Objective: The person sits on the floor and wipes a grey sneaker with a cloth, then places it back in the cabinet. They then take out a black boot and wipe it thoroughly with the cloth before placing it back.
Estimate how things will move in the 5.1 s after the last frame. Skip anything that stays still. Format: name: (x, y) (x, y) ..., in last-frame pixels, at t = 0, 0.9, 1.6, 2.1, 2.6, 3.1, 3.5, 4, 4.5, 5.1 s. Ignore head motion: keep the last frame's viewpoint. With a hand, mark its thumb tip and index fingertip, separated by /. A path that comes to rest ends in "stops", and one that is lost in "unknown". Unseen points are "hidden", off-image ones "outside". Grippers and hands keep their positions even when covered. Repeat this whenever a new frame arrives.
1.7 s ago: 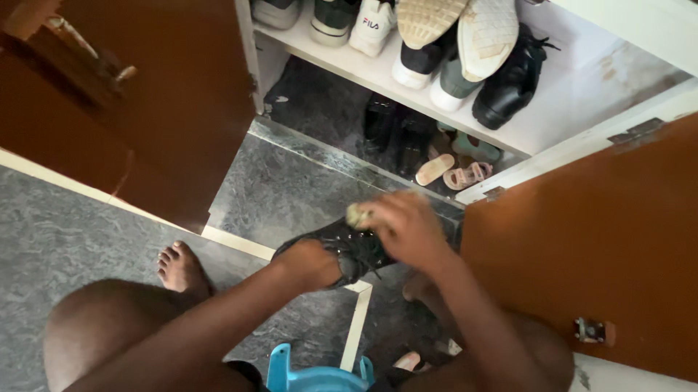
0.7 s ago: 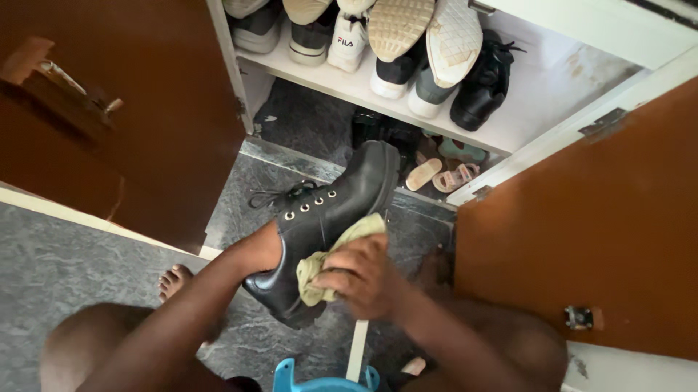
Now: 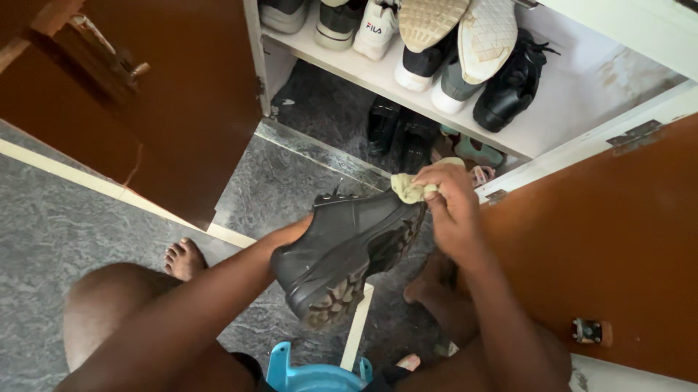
black lace-up boot with orange logo: (347, 248) (334, 204) (368, 194) (375, 182) (368, 189) (340, 156) (347, 176) (345, 139) (357, 150) (299, 217)
pale green cloth: (418, 184) (370, 223) (403, 190) (381, 212) (421, 139) (383, 194) (385, 159) (439, 183) (441, 186) (349, 193)
left hand: (358, 241)/(371, 222) (334, 190)/(358, 191) (381, 233)/(386, 220) (346, 167)/(375, 196) (385, 185)/(368, 206) (291, 119)/(326, 121) (317, 150)/(357, 159) (253, 108)/(297, 97) (270, 136)/(328, 147) (342, 249)/(341, 255)
right hand: (428, 189)/(421, 185) (384, 232)/(369, 228) (398, 206)/(407, 189) (384, 217)/(386, 212) (420, 149)/(427, 124) (385, 222)/(385, 204) (383, 187)/(390, 167) (439, 184)/(457, 173) (436, 179)/(452, 170) (349, 219)/(353, 202)

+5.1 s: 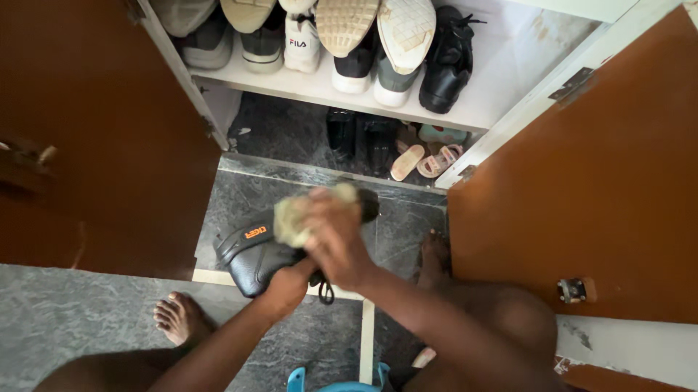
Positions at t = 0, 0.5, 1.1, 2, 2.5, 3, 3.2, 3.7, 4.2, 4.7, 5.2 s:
black lace-up boot with orange logo: (273, 242) (284, 227) (291, 212) (276, 209) (288, 205) (284, 233) (281, 233) (289, 184) (306, 196) (341, 199) (305, 219)
pale green cloth: (300, 216) (376, 171) (408, 167) (379, 169) (393, 162) (337, 194) (327, 198) (376, 193) (425, 169) (415, 146) (363, 165)
left hand: (322, 264)/(324, 270) (321, 244)/(329, 238) (326, 240)/(333, 225) (312, 238)/(320, 227) (318, 237)/(332, 223) (333, 257)/(338, 239) (334, 251)/(337, 240) (281, 220)/(300, 191) (315, 223)/(341, 226) (284, 205)/(322, 196) (328, 244)/(344, 231)
right hand: (305, 242)/(307, 223) (381, 177)/(384, 167) (412, 171)/(410, 158) (370, 189)/(382, 174) (399, 174)/(402, 159) (337, 214)/(338, 195) (333, 220)/(338, 204) (397, 185)/(397, 168) (413, 186)/(428, 167) (419, 156)/(417, 132) (353, 199)/(341, 178)

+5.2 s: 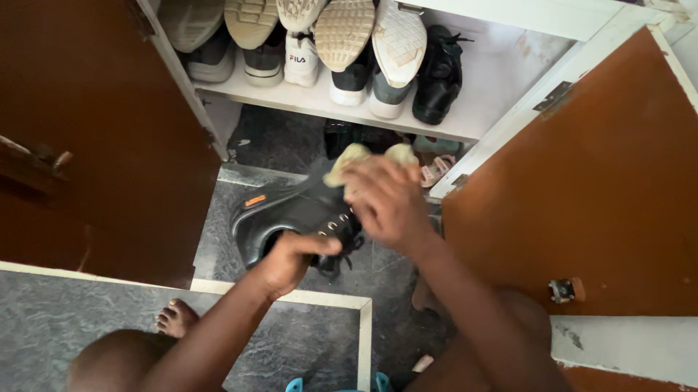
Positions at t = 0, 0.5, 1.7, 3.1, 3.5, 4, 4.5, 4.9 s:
black lace-up boot with orange logo: (305, 216) (343, 170) (328, 183) (295, 221) (305, 228) (313, 238) (305, 237) (307, 228)
pale green cloth: (360, 161) (395, 167) (386, 185) (314, 204) (342, 185) (324, 210) (315, 210) (330, 191)
left hand: (327, 239)/(343, 227) (293, 221)/(321, 199) (274, 212)/(313, 202) (270, 208)/(321, 204) (283, 206)/(336, 204) (287, 207)/(344, 207) (277, 205)/(338, 200) (275, 203)/(339, 197)
right hand: (351, 193)/(340, 173) (377, 182)/(395, 157) (376, 207)/(390, 188) (320, 231)/(310, 216) (344, 189)/(343, 172) (317, 218)/(316, 201) (315, 222)/(308, 204) (333, 195)/(331, 186)

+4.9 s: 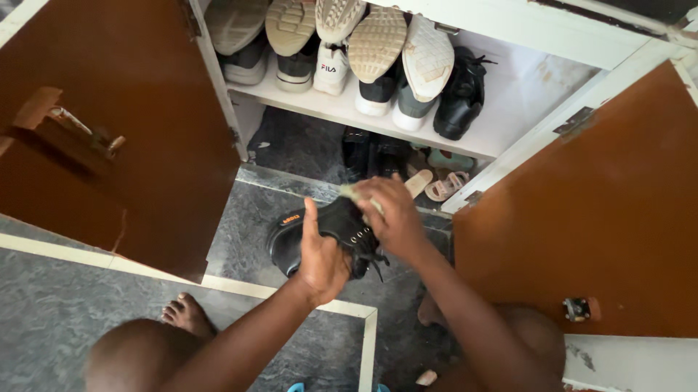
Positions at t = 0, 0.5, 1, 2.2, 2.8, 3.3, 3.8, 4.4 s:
black lace-up boot with orange logo: (333, 231) (332, 227) (341, 216) (359, 189) (361, 179) (385, 183) (349, 181) (318, 183)
pale green cloth: (358, 197) (361, 203) (404, 183) (393, 216) (321, 301) (340, 313) (403, 232) (409, 291)
left hand: (306, 203)/(365, 204) (312, 199)/(367, 203) (296, 190)/(361, 188) (297, 197)/(348, 196) (292, 185)/(345, 181) (315, 181)/(366, 183) (334, 193)/(346, 192) (298, 214)/(299, 177)
right hand: (360, 201)/(358, 193) (355, 217)/(357, 195) (403, 182)/(407, 172) (378, 237)/(382, 210) (329, 278)/(328, 267) (334, 270)/(326, 275) (418, 210)/(393, 210) (396, 263)/(361, 244)

